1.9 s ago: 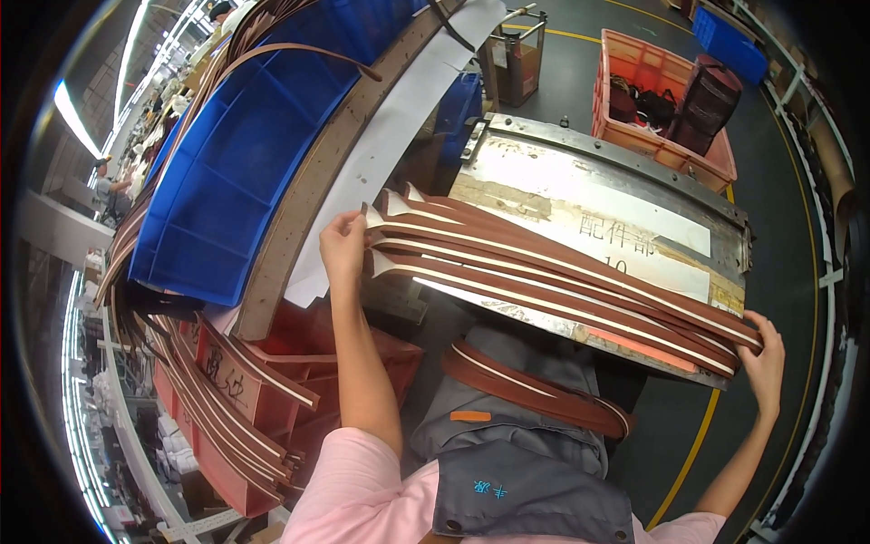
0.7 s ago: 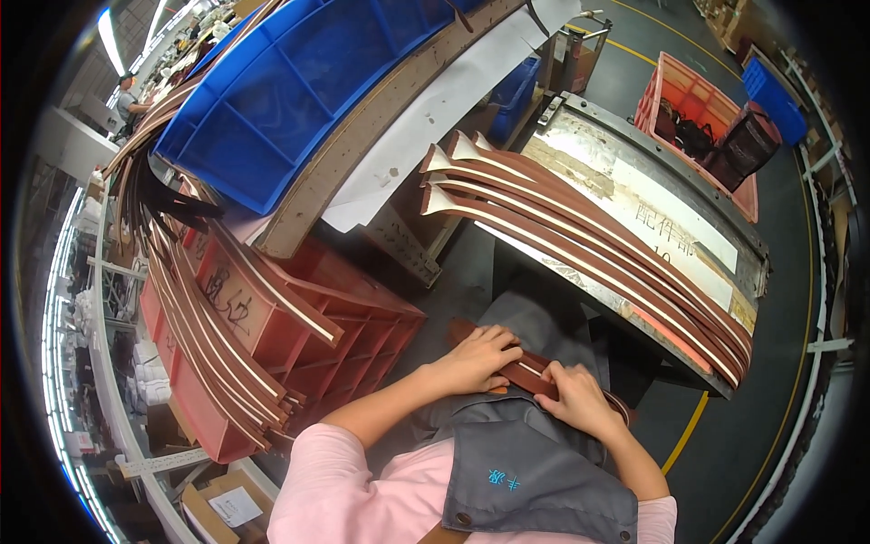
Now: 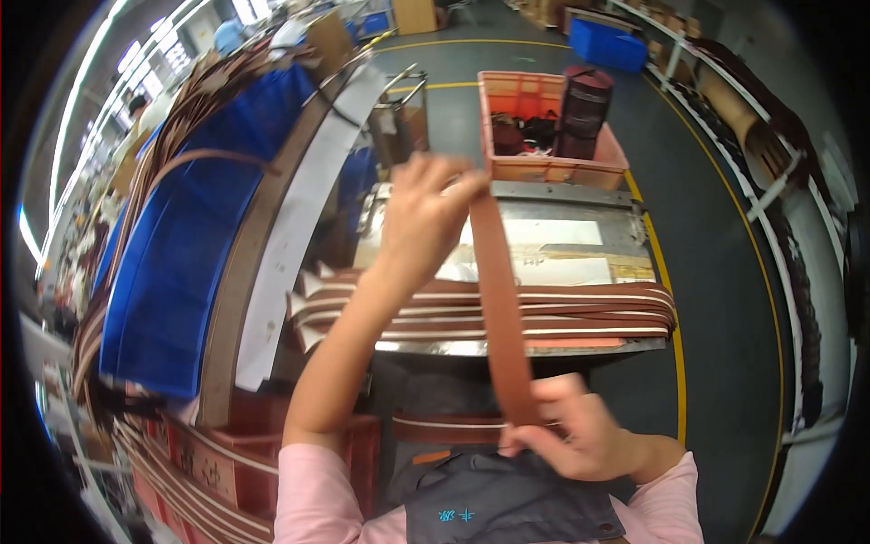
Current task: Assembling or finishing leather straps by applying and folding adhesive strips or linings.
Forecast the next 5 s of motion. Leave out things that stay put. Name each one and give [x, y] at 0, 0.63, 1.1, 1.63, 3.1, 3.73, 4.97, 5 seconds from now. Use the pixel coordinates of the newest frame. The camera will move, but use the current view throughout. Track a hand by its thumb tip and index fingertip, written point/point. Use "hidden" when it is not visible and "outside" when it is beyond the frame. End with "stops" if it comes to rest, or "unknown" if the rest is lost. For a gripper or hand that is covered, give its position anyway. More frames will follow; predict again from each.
brown leather strap with white stripe: [504, 326] [544, 379] [547, 415] [581, 426] [611, 385] [602, 387] [622, 402] [634, 405]
left hand: [464, 204]/[480, 185] [530, 294]/[564, 266] [524, 225]/[529, 211] [542, 234]/[550, 217] [546, 239]/[556, 219] [545, 240]/[555, 218] [561, 208]/[587, 182] [563, 196]/[587, 172]
right hand: [508, 441]/[519, 402] [520, 233]/[515, 226] [558, 240]/[558, 233] [572, 218]/[554, 197] [567, 235]/[565, 219] [568, 233]/[565, 218] [593, 190]/[594, 197] [597, 187]/[598, 196]

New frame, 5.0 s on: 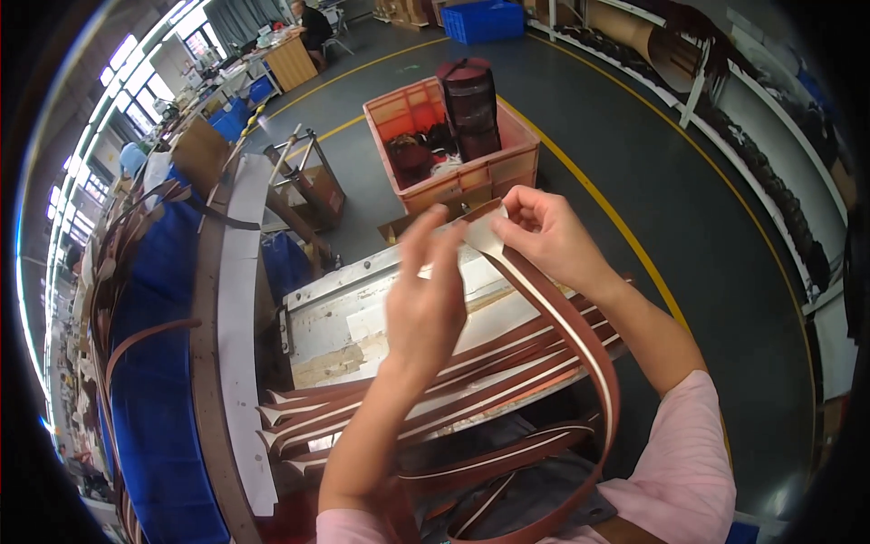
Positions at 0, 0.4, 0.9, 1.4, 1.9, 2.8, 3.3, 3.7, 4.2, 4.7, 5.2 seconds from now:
brown leather strap with white stripe: [608, 442] [608, 497] [587, 520] [597, 517] [340, 389] [495, 352] stops
brown leather strap with white stripe: [500, 456] [500, 456] [500, 456] [500, 456] [500, 456] [484, 465] [479, 451] outside [447, 449] [449, 436] [464, 432]
left hand: [448, 258]/[460, 224] [432, 300]/[438, 297] [426, 362]/[432, 354] [442, 379]/[445, 372] [172, 422]/[174, 415] [347, 408]/[327, 380] [448, 472]/[439, 457] [196, 441]/[159, 415] [428, 321]/[439, 288] [443, 296]/[454, 273] [464, 278]/[469, 256]
right hand: [487, 224]/[493, 230] [463, 289]/[467, 283] [442, 357]/[454, 340] [443, 364]/[443, 354] [687, 282]/[661, 236] [550, 467]/[541, 459] [504, 454]/[485, 448] outside/[627, 513] [476, 312]/[463, 301] [478, 284]/[463, 267] [495, 274]/[482, 256]

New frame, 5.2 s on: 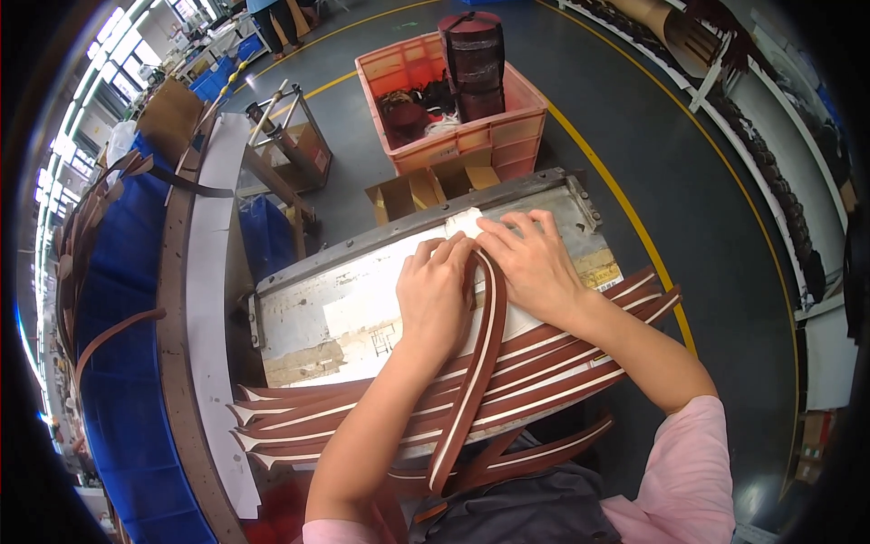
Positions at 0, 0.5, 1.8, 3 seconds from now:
brown leather strap with white stripe: [455, 435] [460, 431] [482, 416] [507, 424]
left hand: [463, 267]/[470, 240] [462, 266]/[472, 237] [459, 271]/[471, 236] [410, 337]/[416, 332]
right hand: [499, 262]/[486, 241] [495, 257]/[484, 234] [501, 254]/[488, 237] [445, 328]/[452, 317]

